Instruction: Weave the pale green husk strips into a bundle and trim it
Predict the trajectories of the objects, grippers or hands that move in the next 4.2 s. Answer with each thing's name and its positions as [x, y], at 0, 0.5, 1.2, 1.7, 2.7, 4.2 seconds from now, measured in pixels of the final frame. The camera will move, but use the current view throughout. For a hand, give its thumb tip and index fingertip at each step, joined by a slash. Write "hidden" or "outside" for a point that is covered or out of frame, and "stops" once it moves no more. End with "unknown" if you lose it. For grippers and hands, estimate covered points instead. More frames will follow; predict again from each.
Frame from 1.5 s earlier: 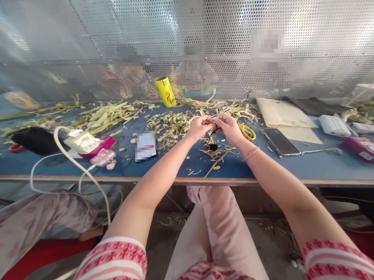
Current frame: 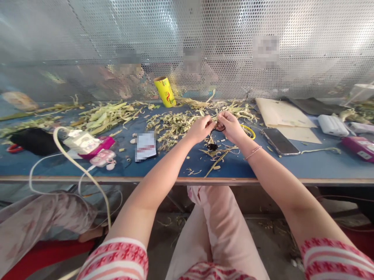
left hand: [217, 123]/[210, 127] [215, 116]/[211, 121] [213, 111]/[204, 122] unknown
right hand: [216, 112]/[221, 119] [219, 111]/[223, 116] [211, 119]/[218, 120] [204, 126]/[219, 132] [207, 125]/[220, 133] [216, 122]/[218, 124]

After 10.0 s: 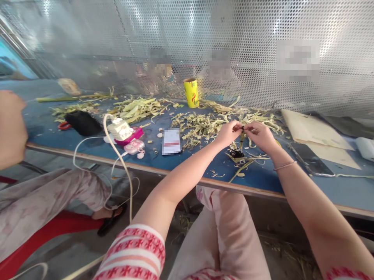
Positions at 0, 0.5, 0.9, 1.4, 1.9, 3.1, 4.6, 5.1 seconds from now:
left hand: [243, 130]/[245, 128] [241, 131]/[243, 128] [240, 131]/[242, 129] [238, 132]/[242, 130] [239, 131]/[243, 129] [241, 128]/[240, 131] [230, 127]/[230, 131] [235, 124]/[234, 128]
right hand: [245, 131]/[243, 130] [245, 130]/[244, 131] [244, 129]/[243, 132] [243, 131]/[243, 132] [244, 131]/[242, 130] [242, 133]/[242, 134] [237, 148]/[241, 150] [230, 140]/[240, 147]

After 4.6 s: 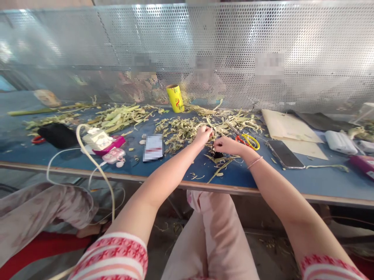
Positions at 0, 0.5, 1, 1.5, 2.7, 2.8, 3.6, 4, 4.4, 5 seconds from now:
left hand: [211, 129]/[211, 133] [214, 126]/[213, 130] [218, 126]/[216, 129] [213, 124]/[213, 125] [221, 126]/[219, 134] [220, 124]/[218, 133] [218, 120]/[215, 128] [214, 117]/[211, 126] [217, 120]/[215, 127] [219, 125]/[207, 128]
right hand: [217, 149]/[220, 150] [210, 142]/[220, 147] [216, 138]/[220, 144] [213, 138]/[218, 144] [215, 134]/[213, 134] [215, 134]/[212, 135] [216, 135]/[217, 137] [215, 135]/[223, 140] [217, 126]/[226, 136] [217, 127]/[229, 134]

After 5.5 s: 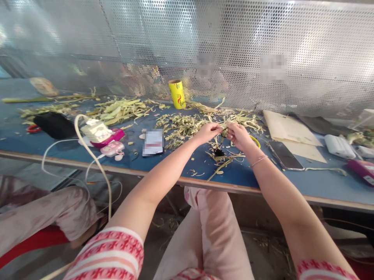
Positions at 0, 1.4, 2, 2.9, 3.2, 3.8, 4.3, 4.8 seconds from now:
scissors with red and yellow handles: [255, 142] [255, 142] [255, 142] [255, 142] [247, 139] [247, 139] [246, 140] [243, 142]
left hand: [226, 132]/[220, 134] [219, 125]/[217, 128] [224, 130]/[221, 129] [213, 125]/[212, 125] [213, 124]/[212, 125] [213, 123]/[211, 125] stops
right hand: [225, 123]/[236, 131] [227, 123]/[230, 131] [230, 121]/[234, 127] [242, 142]/[245, 137] [248, 145]/[250, 143] [251, 137]/[249, 138] [249, 145]/[248, 146] [237, 133]/[234, 133]

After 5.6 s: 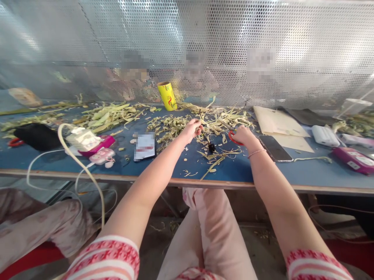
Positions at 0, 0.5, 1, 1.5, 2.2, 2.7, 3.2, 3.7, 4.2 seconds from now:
scissors with red and yellow handles: [233, 135] [226, 122] [220, 129] [218, 130] [222, 130] [245, 139] stops
left hand: [202, 122]/[200, 123] [199, 121]/[196, 120] [196, 119]/[191, 118] [201, 121]/[195, 119] [199, 124]/[194, 122] [208, 128]/[201, 124] [213, 128]/[211, 125] [209, 126]/[207, 128] [211, 127]/[210, 128]
right hand: [231, 135]/[238, 130] [226, 128]/[231, 120] [216, 137]/[224, 127] [213, 136]/[221, 129] [215, 133]/[223, 128] [214, 126]/[215, 125] [215, 125]/[215, 127] [214, 128]/[214, 128] [214, 127]/[210, 127]

